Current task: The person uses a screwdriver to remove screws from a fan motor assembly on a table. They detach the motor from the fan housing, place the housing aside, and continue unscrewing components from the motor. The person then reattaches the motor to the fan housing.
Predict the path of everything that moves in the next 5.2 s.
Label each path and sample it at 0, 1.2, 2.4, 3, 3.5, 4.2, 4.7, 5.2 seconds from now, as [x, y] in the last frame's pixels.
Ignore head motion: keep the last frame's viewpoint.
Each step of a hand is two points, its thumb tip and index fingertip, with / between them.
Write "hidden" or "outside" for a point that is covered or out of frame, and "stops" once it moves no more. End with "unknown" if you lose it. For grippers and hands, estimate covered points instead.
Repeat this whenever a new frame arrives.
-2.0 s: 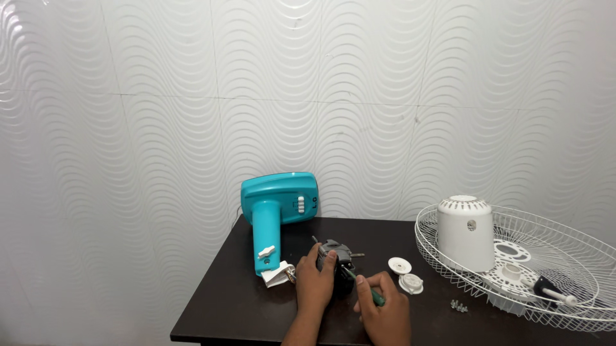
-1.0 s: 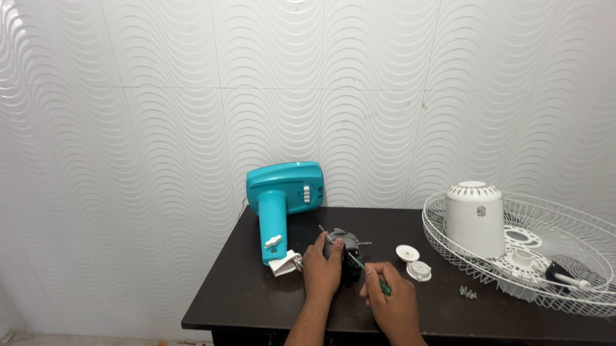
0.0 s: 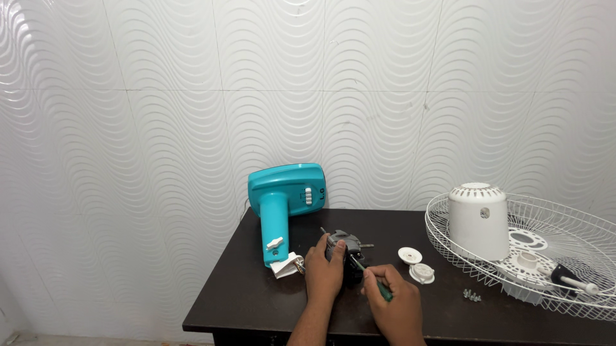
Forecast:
green-handled screwdriver: [379, 285] [384, 284] [376, 282] [377, 283] [377, 282] [363, 247] [369, 235] [364, 227]
grey and black fan motor: [347, 252] [348, 252] [347, 251] [348, 250] [348, 249] [346, 247] [345, 245] [344, 239]
right hand: [367, 274]/[367, 276] [369, 268]/[367, 268] [365, 276]/[363, 268] [363, 274]/[361, 265] [364, 277]/[361, 267] [349, 253]/[361, 256] [357, 250]/[365, 255] [355, 238]/[362, 243]

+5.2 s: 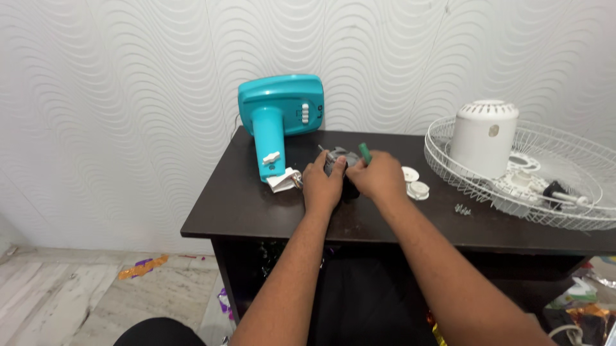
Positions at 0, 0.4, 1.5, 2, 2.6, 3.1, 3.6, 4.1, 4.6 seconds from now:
green-handled screwdriver: [366, 155] [359, 155] [375, 195] stops
small metal screw: hidden hidden [376, 236] [374, 233] [462, 207] [479, 214] stops
left hand: [344, 159]/[326, 151] [344, 161]/[326, 154] [343, 162]/[326, 155] [342, 161]/[326, 156] [342, 161]/[325, 156] [340, 162]/[323, 156] [340, 161]/[323, 156] [341, 161]/[324, 156] [334, 165]/[317, 163]
right hand: [356, 163]/[363, 169] [349, 170]/[364, 174] [386, 192]/[385, 185] [375, 236]/[374, 229] [459, 216]/[463, 210] [477, 223]/[480, 217] [488, 230]/[485, 224] [487, 227]/[488, 217] [396, 221]/[412, 226]

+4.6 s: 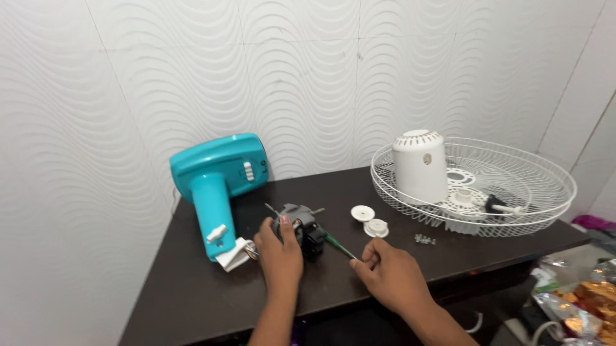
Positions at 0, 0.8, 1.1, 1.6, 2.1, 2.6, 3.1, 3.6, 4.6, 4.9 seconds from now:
green-handled screwdriver: [338, 245] [332, 240] hidden hidden hidden hidden hidden hidden [338, 233] [338, 233]
grey and black fan motor: [302, 227] [300, 231] [296, 231] [296, 228] [291, 222] [292, 222] [295, 220] [292, 221] [293, 216] [293, 216]
teal fan base and stand: [213, 182] [213, 182] [213, 182] [217, 189] [218, 193] [211, 200] [199, 207] [194, 207] [202, 217] [205, 221]
left hand: [286, 221]/[269, 220] [285, 224]/[274, 224] [286, 234]/[271, 226] [221, 221]/[195, 233] [237, 231]/[200, 234] [241, 232]/[244, 232] [248, 239]/[246, 229] [255, 240]/[245, 226] [270, 245]/[272, 238] [269, 247]/[266, 236]
right hand: [357, 265]/[373, 266] [329, 232]/[335, 225] [310, 258]/[314, 230] [314, 250]/[319, 224] [313, 236]/[318, 216] [319, 235]/[319, 211] [323, 233]/[324, 210] [316, 231]/[322, 212] [282, 261]/[287, 251] [286, 260]/[286, 245]

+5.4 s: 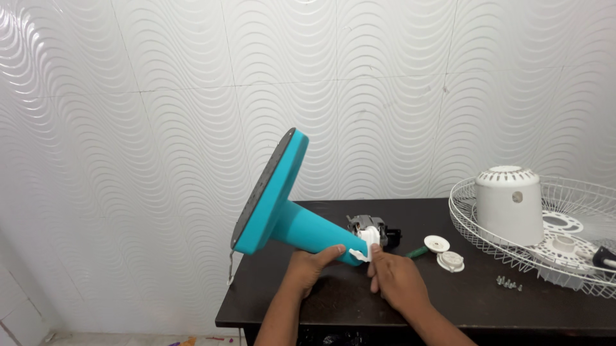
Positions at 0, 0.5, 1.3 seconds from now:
right hand: [372, 247]/[372, 274] [358, 265]/[368, 267] [368, 269]/[361, 267]

